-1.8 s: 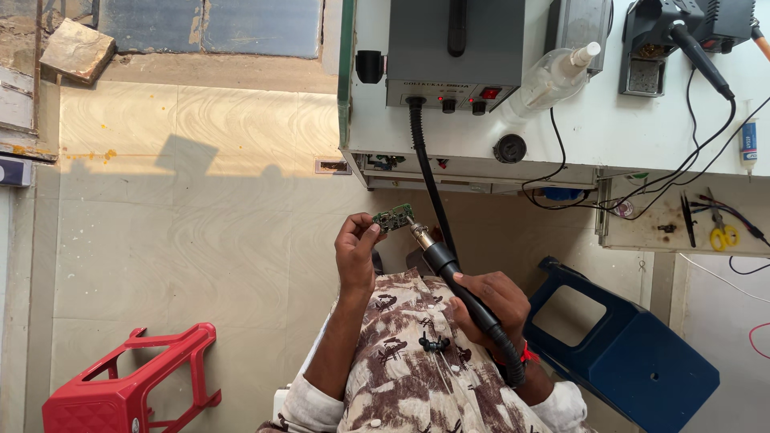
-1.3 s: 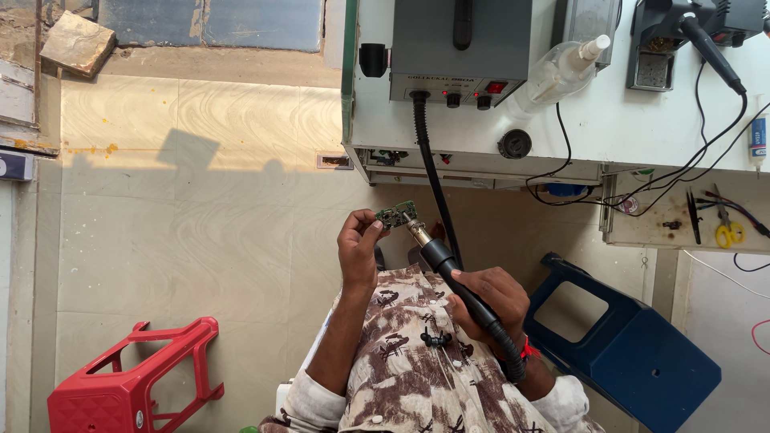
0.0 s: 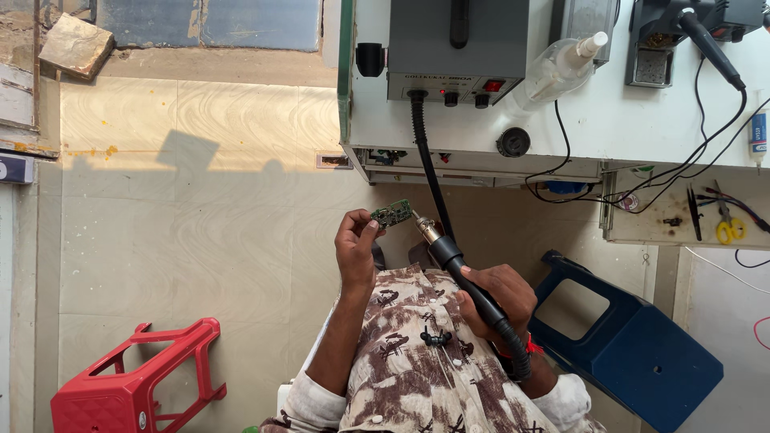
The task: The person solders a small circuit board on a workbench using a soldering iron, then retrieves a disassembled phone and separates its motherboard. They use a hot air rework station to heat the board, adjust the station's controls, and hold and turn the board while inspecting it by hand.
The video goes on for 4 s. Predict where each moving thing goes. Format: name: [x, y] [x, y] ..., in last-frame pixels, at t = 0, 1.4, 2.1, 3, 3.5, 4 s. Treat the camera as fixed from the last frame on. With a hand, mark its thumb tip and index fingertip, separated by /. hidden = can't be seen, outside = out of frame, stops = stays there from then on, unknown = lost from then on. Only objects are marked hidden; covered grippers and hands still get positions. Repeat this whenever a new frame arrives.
black hot air gun with hose: [467, 279] [454, 286] [454, 286] [451, 289] [458, 285] [462, 278]
right hand: [458, 291]/[464, 270] [449, 298]/[454, 278] [449, 299]/[453, 277] [447, 300]/[449, 279] [452, 294]/[457, 274] [456, 290]/[463, 268]

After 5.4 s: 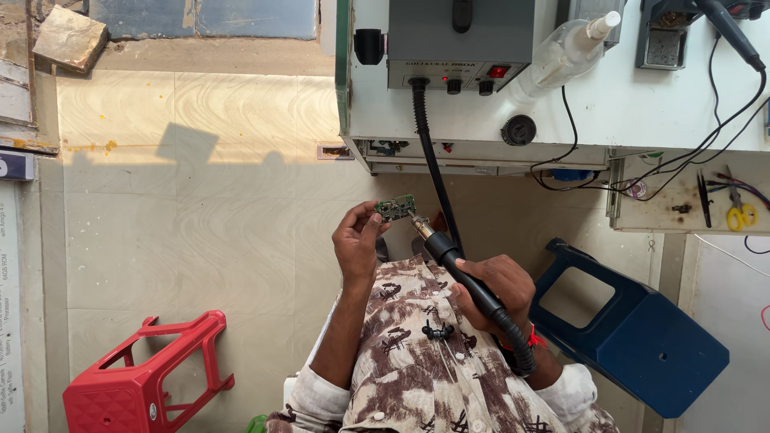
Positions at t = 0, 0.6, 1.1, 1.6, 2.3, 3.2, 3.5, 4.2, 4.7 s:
small green circuit board: [396, 208] [398, 208] [397, 209] [371, 221] [353, 241] [355, 243] [355, 245] [373, 220] [441, 197]
black hot air gun with hose: [464, 274] [461, 276] [479, 259] [433, 145] [372, 55] stops
left hand: [378, 215]/[376, 203] [380, 216]/[377, 203] [379, 216]/[377, 205] [356, 228]/[355, 218] [337, 242]/[331, 231] [341, 243]/[335, 232] [339, 247]/[333, 236] [355, 227]/[351, 217] [419, 195]/[423, 183]
right hand: [459, 282]/[464, 260] [457, 285]/[461, 263] [474, 270]/[486, 249] [411, 173]/[428, 142] [381, 69]/[356, 54] [386, 73]/[362, 52] [392, 94]/[366, 66] [507, 79]/[497, 44] [520, 169]/[529, 152]

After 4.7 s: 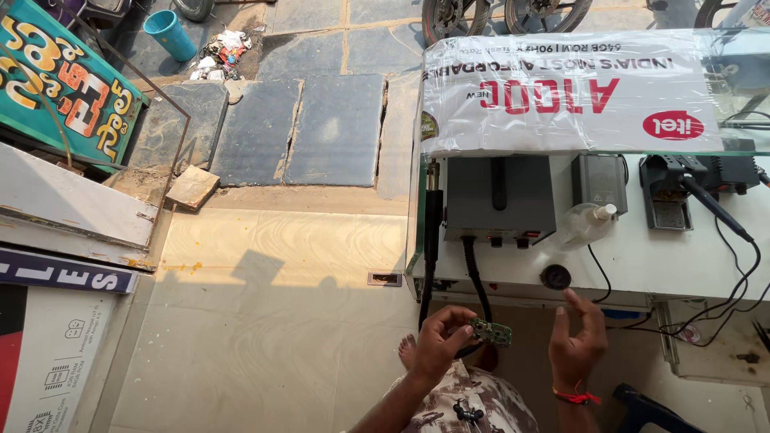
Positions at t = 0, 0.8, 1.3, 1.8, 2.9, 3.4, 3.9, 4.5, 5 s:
small green circuit board: [491, 332] [648, 391] outside outside outside outside outside outside outside
blue plastic stool: [662, 415] [662, 415] [662, 415] [662, 415] outside outside outside outside outside
left hand: [470, 329]/[473, 317] [623, 384]/[628, 374] outside outside outside outside outside outside outside
right hand: [562, 309]/[568, 294] outside/[686, 381] outside outside outside outside outside outside outside

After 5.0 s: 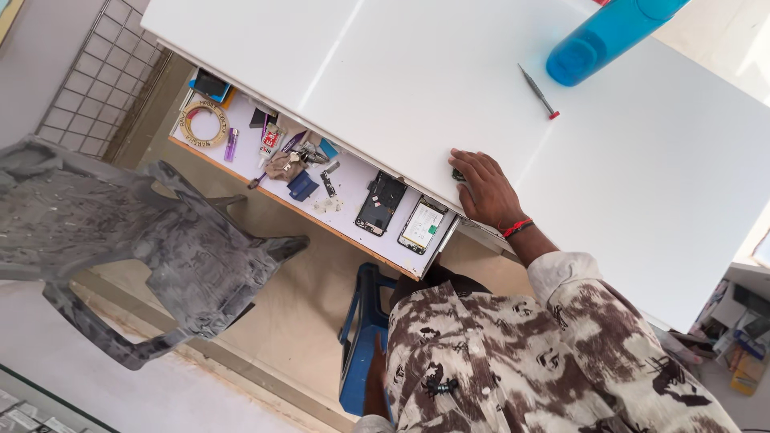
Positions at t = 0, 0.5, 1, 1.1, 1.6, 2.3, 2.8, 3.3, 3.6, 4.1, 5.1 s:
small green circuit board: [461, 174] [459, 174] [487, 229] [475, 278] [433, 329] [431, 314] [430, 316] [431, 317] [430, 323] [435, 388] [434, 390]
blue plastic stool: [366, 339] [415, 293] stops
left hand: [404, 327]/[373, 307] [399, 281]/[394, 268] [393, 325]/[388, 305] [393, 325]/[386, 306] [434, 347]/[434, 314] [433, 331]/[433, 296] [432, 334]/[432, 301] [432, 336]/[432, 302] [431, 348]/[432, 306] [429, 412]/[438, 366] [427, 414]/[440, 368]
right hand: [462, 187]/[453, 159] [458, 180]/[456, 158] [493, 221]/[494, 210] [498, 274]/[491, 270] [443, 325]/[438, 311] [445, 316]/[436, 312] [445, 316]/[438, 320] [445, 316]/[437, 321] [441, 316]/[435, 317] [434, 311]/[426, 312] [431, 312]/[423, 313]

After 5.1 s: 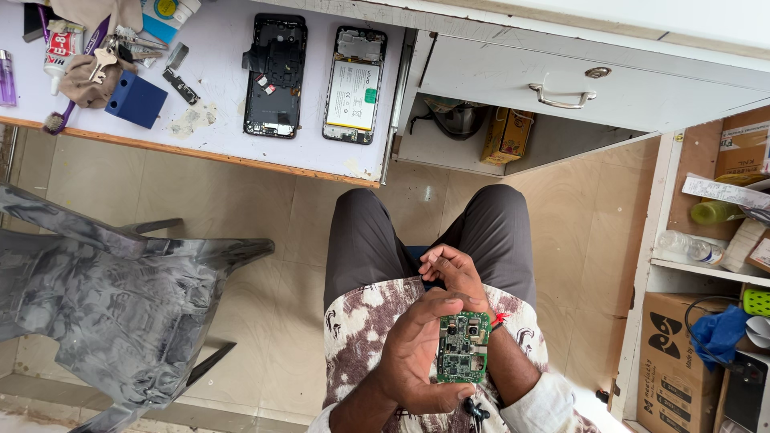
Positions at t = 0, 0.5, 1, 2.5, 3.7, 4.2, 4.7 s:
small green circuit board: [462, 348] [469, 348] [480, 361] [490, 321] [439, 262] [430, 255] [426, 256]
left hand: [467, 395]/[459, 305] [474, 394]/[464, 309] [486, 402]/[478, 323] [491, 350]/[479, 290] [440, 285]/[421, 236] [420, 262]/[405, 230] [415, 259]/[406, 229]
right hand: [432, 254]/[422, 260] [431, 255]/[423, 261] [431, 255]/[424, 264] [428, 251]/[418, 260] [457, 261]/[452, 266] [445, 257]/[444, 262] [440, 256]/[439, 261]

